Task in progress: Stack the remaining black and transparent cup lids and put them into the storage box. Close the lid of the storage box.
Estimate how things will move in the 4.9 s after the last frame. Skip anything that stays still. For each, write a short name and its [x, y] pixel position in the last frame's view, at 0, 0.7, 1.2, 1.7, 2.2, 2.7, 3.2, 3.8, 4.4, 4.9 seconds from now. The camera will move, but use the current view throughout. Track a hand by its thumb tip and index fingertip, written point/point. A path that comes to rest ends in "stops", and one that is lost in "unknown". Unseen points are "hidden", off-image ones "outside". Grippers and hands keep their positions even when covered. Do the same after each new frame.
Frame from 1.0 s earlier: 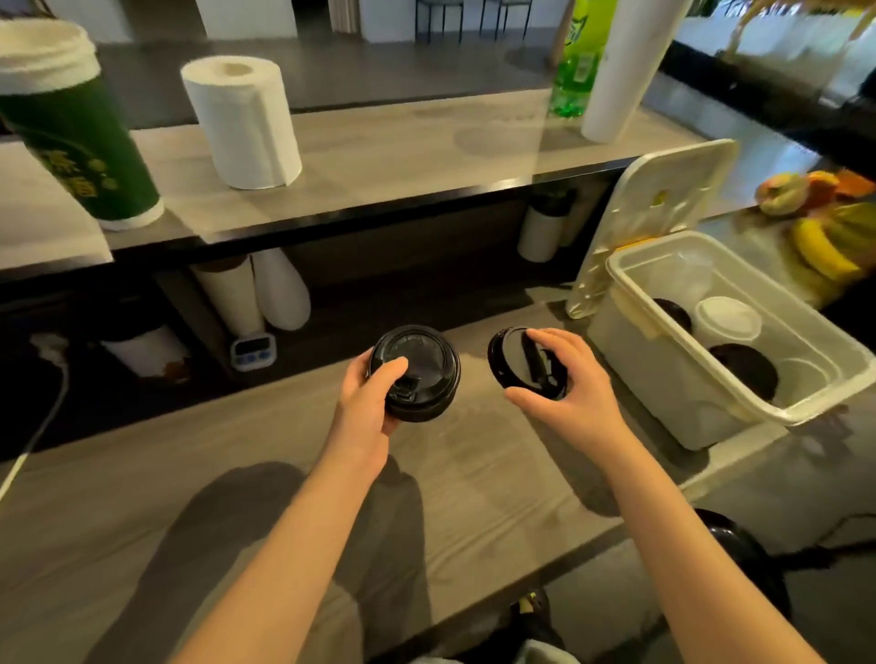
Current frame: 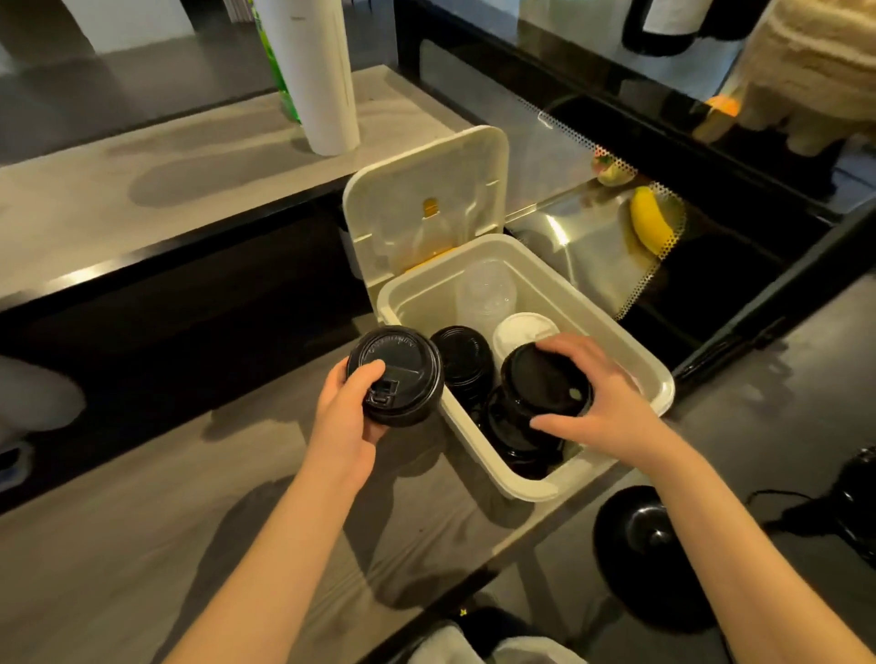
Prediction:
stack of black sip lids: [396, 374] [430, 358] [464, 301] [461, 308] [459, 327] [456, 342] stops
flat black cup lids: [545, 382] [525, 412] stops
white box lid with yellow strip: [427, 212] [427, 212] [427, 212] [427, 212] [427, 212] [427, 212] [427, 212] [431, 216] [435, 204] [447, 174]
left hand: [381, 365]/[376, 346] [419, 351]/[407, 333] [447, 290]/[446, 273] [447, 300]/[451, 307] [448, 316]/[426, 318] [451, 333]/[423, 328] [437, 307]/[420, 285] [394, 174]/[374, 181] [382, 151]/[383, 165] [384, 99]/[380, 107]
right hand: [529, 422]/[531, 348] [519, 415]/[508, 397] [478, 295]/[475, 272] [471, 303]/[468, 289] [464, 316]/[481, 309] [463, 327]/[479, 327] [475, 281]/[478, 274] [431, 168]/[438, 136] [430, 149]/[450, 157] [455, 97]/[470, 92]

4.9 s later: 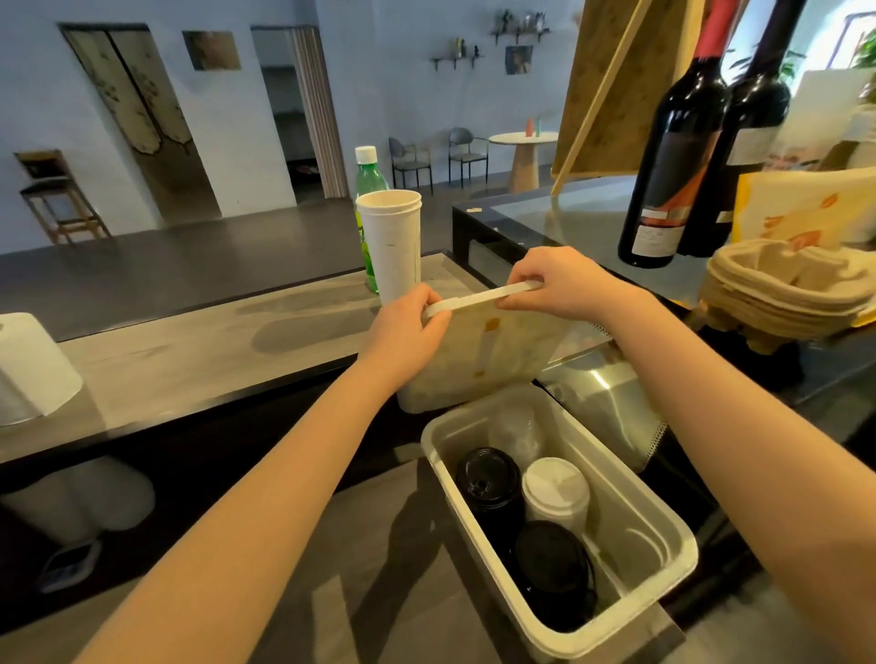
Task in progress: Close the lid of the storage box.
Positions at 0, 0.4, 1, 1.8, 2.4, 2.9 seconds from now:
white box lid with yellow strip: [486, 342] [517, 410] [552, 476] [555, 495] [537, 458] [528, 443]
white plastic storage box: [553, 520] [553, 520] [553, 520] [553, 520] [534, 505] [526, 489]
left hand: [446, 305]/[443, 308] [478, 402]/[475, 392] [573, 599]/[557, 549] [595, 641]/[575, 599] [563, 575]/[549, 540] [555, 555]/[538, 512]
right hand: [493, 302]/[504, 297] [534, 389]/[545, 373] [626, 591]/[630, 544] [645, 604]/[635, 563] [615, 546]/[602, 505] [600, 520]/[587, 480]

